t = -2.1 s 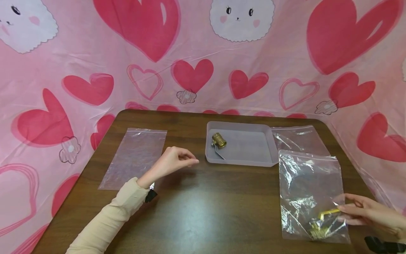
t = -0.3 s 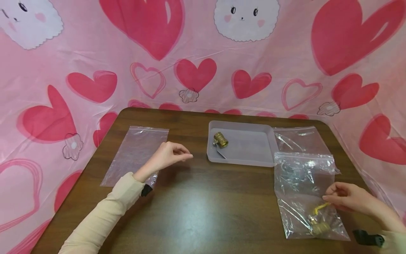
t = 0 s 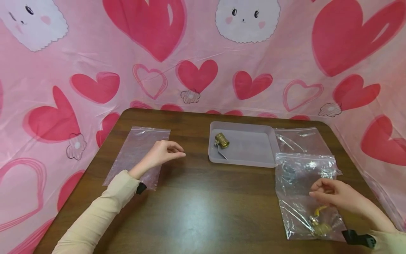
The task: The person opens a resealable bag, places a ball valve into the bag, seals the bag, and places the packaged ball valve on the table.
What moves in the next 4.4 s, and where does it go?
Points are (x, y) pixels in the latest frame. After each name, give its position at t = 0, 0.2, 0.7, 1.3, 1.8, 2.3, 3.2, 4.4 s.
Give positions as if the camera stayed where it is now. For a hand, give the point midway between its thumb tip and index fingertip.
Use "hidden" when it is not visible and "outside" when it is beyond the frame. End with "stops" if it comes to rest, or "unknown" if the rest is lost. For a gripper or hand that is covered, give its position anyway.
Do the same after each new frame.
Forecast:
left hand: (183, 155) (174, 151) (156, 141) (139, 134) (134, 130) (132, 130) (131, 132) (135, 124)
right hand: (316, 196) (295, 192) (252, 185) (210, 187) (186, 185) (169, 180) (156, 174) (156, 174)

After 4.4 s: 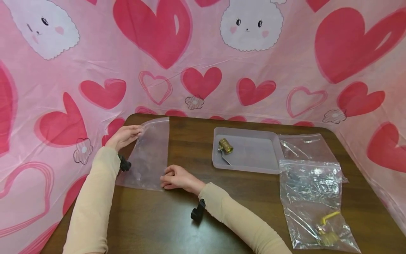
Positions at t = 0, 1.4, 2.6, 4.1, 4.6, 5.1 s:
clear resealable bag: (148, 156) (194, 171) (224, 198) (223, 206) stops
left hand: (141, 129) (176, 138) (204, 162) (216, 181) (222, 188) (223, 185)
right hand: (160, 178) (215, 198) (245, 186) (243, 185) (241, 188) (234, 186)

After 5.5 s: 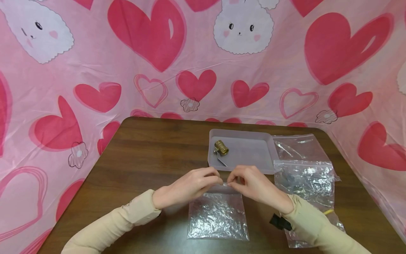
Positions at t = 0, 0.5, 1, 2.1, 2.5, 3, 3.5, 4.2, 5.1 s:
clear resealable bag: (218, 208) (218, 208) (217, 209) (219, 209) (220, 208) (221, 209) (219, 207) (217, 207) (224, 202)
left hand: (220, 186) (219, 187) (220, 190) (218, 187) (213, 183) (214, 189) (212, 183) (212, 189) (212, 184)
right hand: (229, 186) (227, 185) (225, 188) (228, 184) (230, 183) (234, 177) (236, 180) (234, 184) (232, 185)

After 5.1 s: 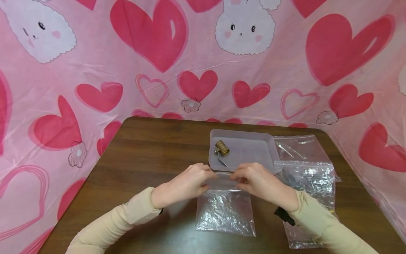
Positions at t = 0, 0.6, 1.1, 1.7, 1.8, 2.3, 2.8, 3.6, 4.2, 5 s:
right hand: (233, 185) (235, 185) (239, 183) (235, 178) (236, 173) (235, 155) (233, 146) (226, 145) (224, 149) (222, 153)

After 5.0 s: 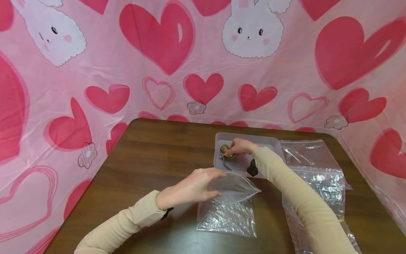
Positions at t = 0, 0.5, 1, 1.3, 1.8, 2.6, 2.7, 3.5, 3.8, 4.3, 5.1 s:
brass ball valve with gray handle: (226, 152) (225, 153) (225, 155) (226, 154) (228, 146) (231, 141) (231, 140) (226, 159) (226, 169) (228, 179) (224, 191)
right hand: (228, 156) (229, 157) (228, 157) (229, 155) (232, 148) (235, 144) (236, 144) (227, 163) (228, 172) (229, 180) (221, 191)

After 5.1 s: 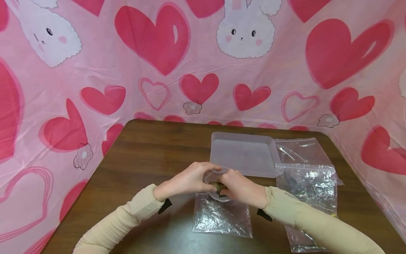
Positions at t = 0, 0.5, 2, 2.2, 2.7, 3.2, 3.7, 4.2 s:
clear resealable bag: (222, 204) (221, 205) (223, 203) (224, 201) (226, 200) (226, 190) (224, 186) (224, 185)
brass ball valve with gray handle: (219, 188) (219, 191) (220, 189) (221, 189) (220, 196) (218, 207) stops
left hand: (220, 181) (219, 182) (221, 186) (217, 181) (209, 172) (209, 163) (203, 157) (203, 156)
right hand: (217, 189) (221, 194) (253, 186) (254, 183) (260, 176) (261, 166) (260, 163) (260, 162)

